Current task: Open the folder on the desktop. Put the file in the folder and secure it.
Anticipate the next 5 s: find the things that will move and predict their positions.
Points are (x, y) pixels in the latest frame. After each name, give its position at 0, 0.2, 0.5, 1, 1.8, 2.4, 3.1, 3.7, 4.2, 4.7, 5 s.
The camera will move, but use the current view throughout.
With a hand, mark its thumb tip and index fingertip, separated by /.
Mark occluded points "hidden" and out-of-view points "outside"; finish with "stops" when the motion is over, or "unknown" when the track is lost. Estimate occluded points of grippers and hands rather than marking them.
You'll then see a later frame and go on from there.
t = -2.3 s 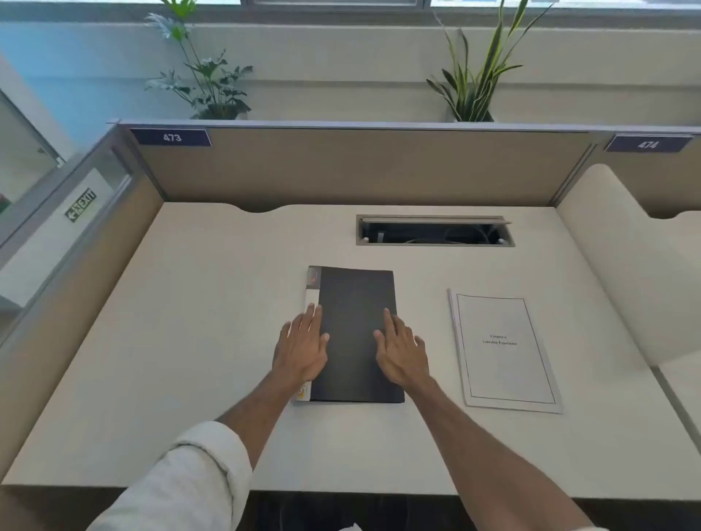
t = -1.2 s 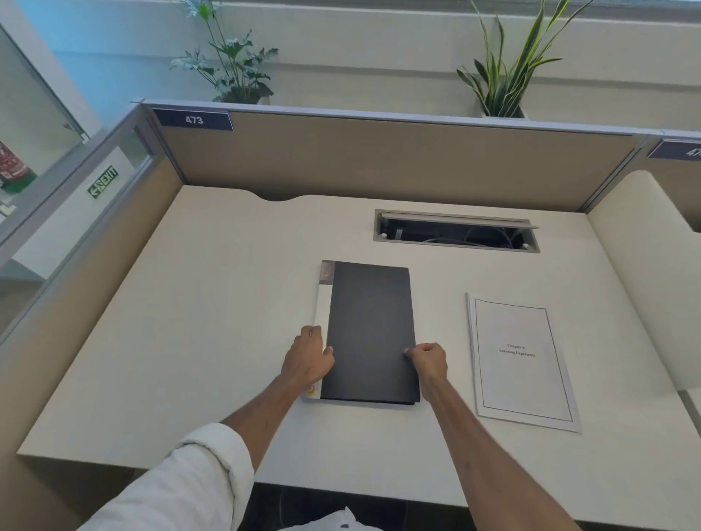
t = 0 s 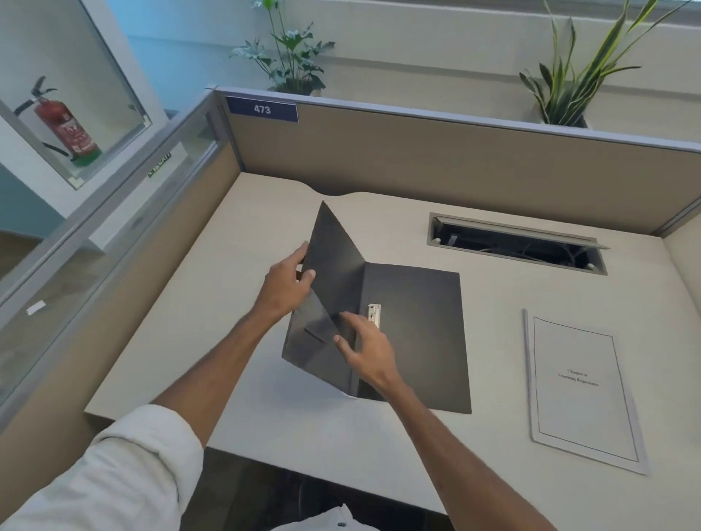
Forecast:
left hand: (312, 270)/(312, 239) (285, 280)/(286, 250) (292, 294)/(271, 269) (308, 292)/(286, 270) (377, 333)/(364, 292) (375, 317)/(373, 298) (380, 291)/(378, 290) (390, 297)/(389, 274) (499, 339)/(495, 308) (544, 368)/(530, 349) (545, 370)/(529, 360)
right hand: (337, 335)/(341, 312) (325, 353)/(334, 317) (314, 367)/(327, 328) (333, 342)/(334, 324) (408, 343)/(420, 313) (408, 342)/(421, 314) (408, 343)/(421, 314) (414, 340)/(426, 312) (533, 361)/(546, 333) (622, 396)/(644, 373) (634, 400)/(645, 399)

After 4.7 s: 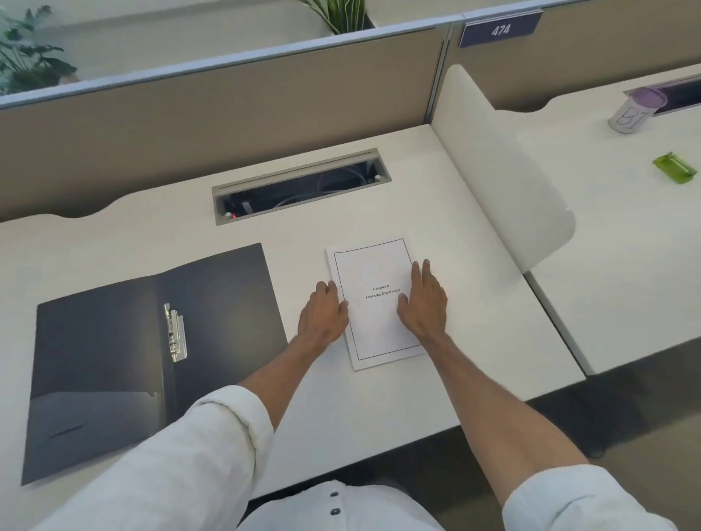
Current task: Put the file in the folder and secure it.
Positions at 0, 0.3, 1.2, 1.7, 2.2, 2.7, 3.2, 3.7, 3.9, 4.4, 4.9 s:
stack of white printed papers: (382, 299) (383, 298) (358, 290) (267, 310) (226, 323) stops
left hand: (341, 303)/(331, 289) (344, 304)/(334, 300) (304, 299)/(295, 290) (209, 343)/(215, 331) (155, 372)/(171, 362) (164, 377)/(173, 367) (168, 376)/(176, 369) (171, 380)/(175, 372) (169, 381)/(176, 375) (173, 380)/(174, 364) (176, 375)/(176, 363)
right hand: (407, 295)/(420, 264) (419, 292)/(431, 285) (397, 286)/(396, 284) (305, 304)/(305, 301) (263, 312)/(265, 307) (258, 310)/(260, 315) (258, 312)/(267, 307) (262, 316)/(268, 303) (261, 317)/(267, 297) (260, 317)/(269, 304) (265, 308)/(267, 305)

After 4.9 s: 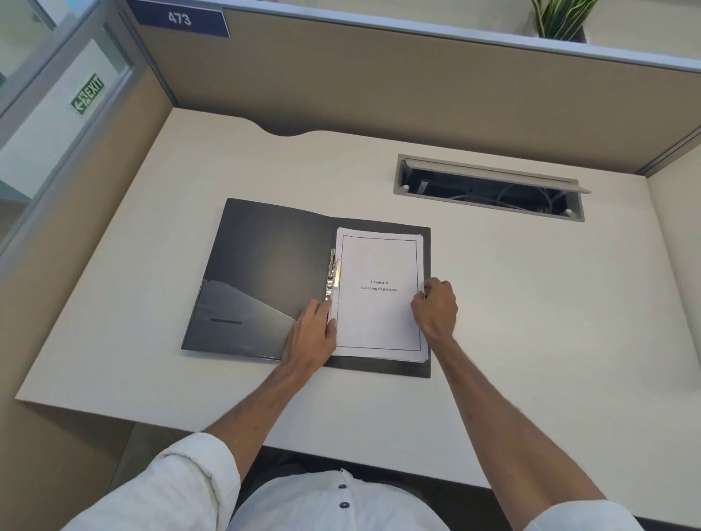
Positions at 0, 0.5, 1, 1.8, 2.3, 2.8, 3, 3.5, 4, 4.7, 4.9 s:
left hand: (331, 319)/(330, 307) (331, 320)/(331, 305) (355, 353)/(345, 296) (351, 357)/(350, 303) (347, 337)/(329, 298) (330, 326)/(324, 315) (330, 329)/(327, 318) (331, 332)/(331, 322) (322, 296)/(317, 278) (322, 270)/(329, 243) (322, 268)/(332, 240)
right hand: (428, 296)/(427, 293) (422, 296)/(426, 296) (393, 246)/(385, 230) (383, 241)/(372, 228) (400, 243)/(394, 225) (440, 311)/(433, 297) (437, 321)/(429, 312) (435, 324)/(430, 319) (394, 301)/(394, 273) (371, 304)/(373, 272) (371, 304)/(374, 272)

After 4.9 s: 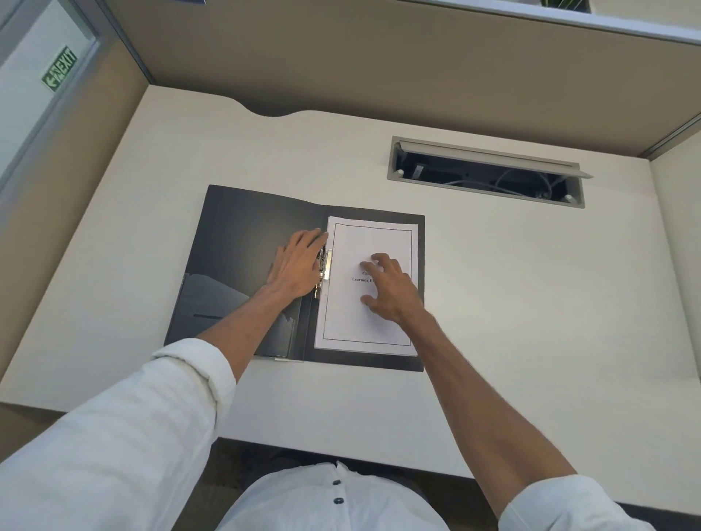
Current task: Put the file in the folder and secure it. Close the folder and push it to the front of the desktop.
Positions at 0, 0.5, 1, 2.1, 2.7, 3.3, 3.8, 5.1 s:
dark grey clip folder: (306, 278) (306, 278) (306, 278) (306, 278) (306, 278) (296, 284) (327, 289) (372, 285)
left hand: (312, 260)/(322, 230) (315, 251)/(317, 248) (316, 278)/(316, 275) (316, 289)/(303, 253) (207, 284)/(188, 258) (168, 277)/(175, 255) (269, 260)/(280, 229) (338, 298)/(324, 261)
right hand: (364, 297)/(366, 264) (365, 298)/(366, 264) (365, 298)/(366, 264) (364, 299)/(365, 265) (285, 303)/(281, 271) (254, 316)/(245, 280) (298, 257)/(294, 262) (386, 306)/(406, 279)

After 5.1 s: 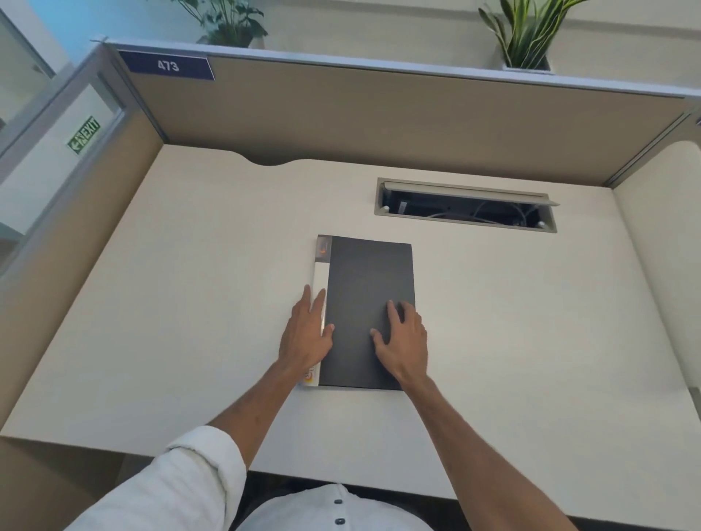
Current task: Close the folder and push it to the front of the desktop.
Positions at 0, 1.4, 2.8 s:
dark grey clip folder: (364, 311) (322, 238) (329, 214)
left hand: (331, 322)/(318, 288) (298, 245)/(290, 215) (306, 219)/(301, 193)
right hand: (376, 327)/(395, 302) (320, 239)/(342, 217) (327, 216)/(348, 198)

